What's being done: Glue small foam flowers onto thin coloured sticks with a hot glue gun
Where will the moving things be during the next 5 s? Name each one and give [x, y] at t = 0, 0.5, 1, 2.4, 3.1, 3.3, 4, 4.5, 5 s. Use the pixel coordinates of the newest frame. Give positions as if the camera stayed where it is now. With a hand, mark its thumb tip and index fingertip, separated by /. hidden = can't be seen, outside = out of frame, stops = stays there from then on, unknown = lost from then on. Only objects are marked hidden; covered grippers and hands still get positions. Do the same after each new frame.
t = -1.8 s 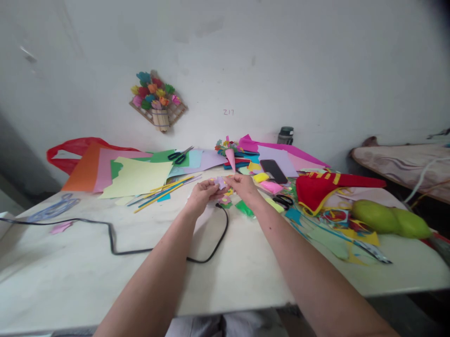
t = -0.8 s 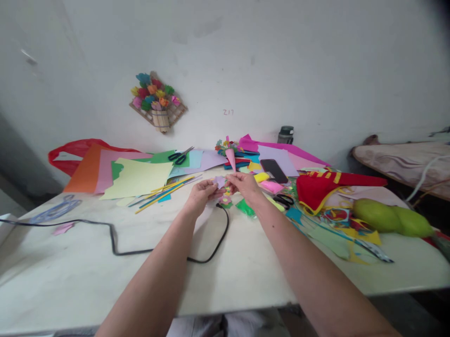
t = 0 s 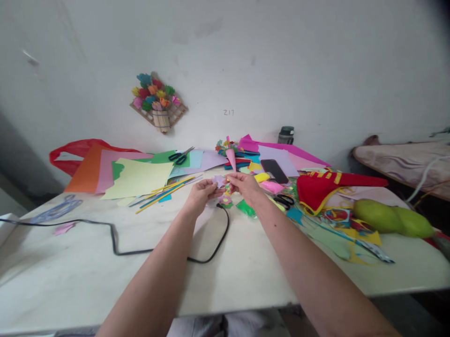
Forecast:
right hand: [227, 177]/[225, 178] [226, 178]/[226, 177] [224, 180]/[222, 180] [227, 177]/[224, 177] [224, 181]/[226, 186] [224, 181]/[227, 186] [225, 178]/[227, 186] [225, 178]/[226, 186] [222, 185]/[225, 188]

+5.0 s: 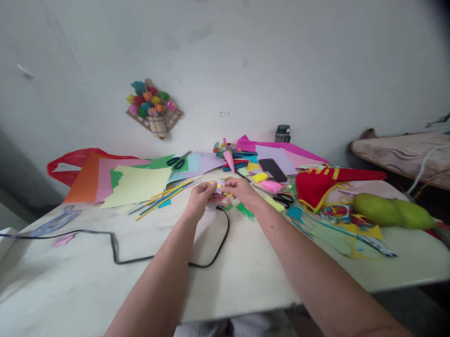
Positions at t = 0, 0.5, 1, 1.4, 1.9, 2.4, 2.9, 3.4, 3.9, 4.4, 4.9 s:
right hand: [220, 187]/[223, 190] [220, 186]/[219, 181] stops

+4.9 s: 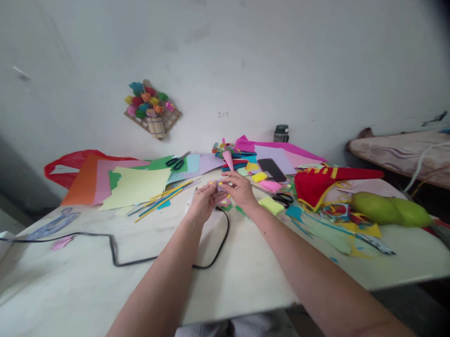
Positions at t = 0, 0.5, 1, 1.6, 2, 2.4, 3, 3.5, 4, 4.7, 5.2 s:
left hand: [218, 184]/[218, 186] [218, 183]/[218, 186] [219, 185]/[218, 187] [220, 183]/[220, 187] [222, 184]/[222, 189] [222, 183]/[221, 190] [222, 183]/[218, 190] [221, 182]/[218, 191] [223, 187]/[221, 191] [226, 190]/[221, 192] [226, 190]/[222, 192]
right hand: [222, 184]/[219, 182] [221, 184]/[219, 182] [221, 185]/[218, 182] [223, 180]/[221, 182] [221, 182]/[226, 188] [221, 182]/[224, 188] [220, 183]/[228, 190] [223, 180]/[225, 189] stops

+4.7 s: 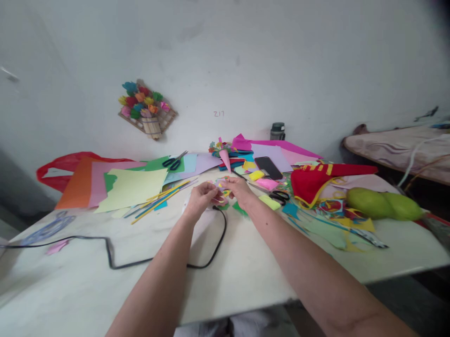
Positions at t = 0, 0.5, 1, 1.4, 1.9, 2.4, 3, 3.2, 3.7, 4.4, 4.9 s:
lilac foam flower with yellow centre: [220, 184] [218, 185] [219, 186] [220, 187] [220, 188] [218, 187] [216, 188] [215, 188] [214, 189] stops
left hand: [222, 189]/[217, 191] [222, 189]/[218, 192] [220, 189]/[217, 192] [219, 191]/[217, 194] [220, 193]/[218, 195] [216, 191]/[214, 194] [214, 184]/[213, 192] stops

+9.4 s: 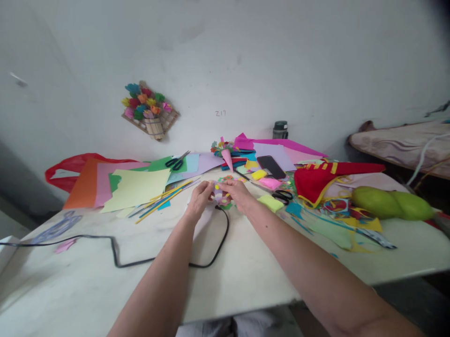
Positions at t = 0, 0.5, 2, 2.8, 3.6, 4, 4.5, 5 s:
lilac foam flower with yellow centre: [217, 189] [216, 190] [217, 191] [216, 189] [216, 188] [241, 174] [240, 180] [238, 185]
left hand: [214, 182]/[213, 192] [215, 182]/[212, 191] [215, 182]/[212, 192] [212, 180]/[212, 191] [212, 180]/[211, 191] [209, 180]/[207, 191] [205, 180]/[205, 186] [203, 180]/[203, 187]
right hand: [217, 183]/[220, 188] [216, 185]/[220, 189] [217, 184]/[221, 189] [217, 183]/[221, 188] [219, 182]/[222, 187] [243, 172]/[244, 175] [240, 181]/[242, 182] [240, 184]/[241, 181]

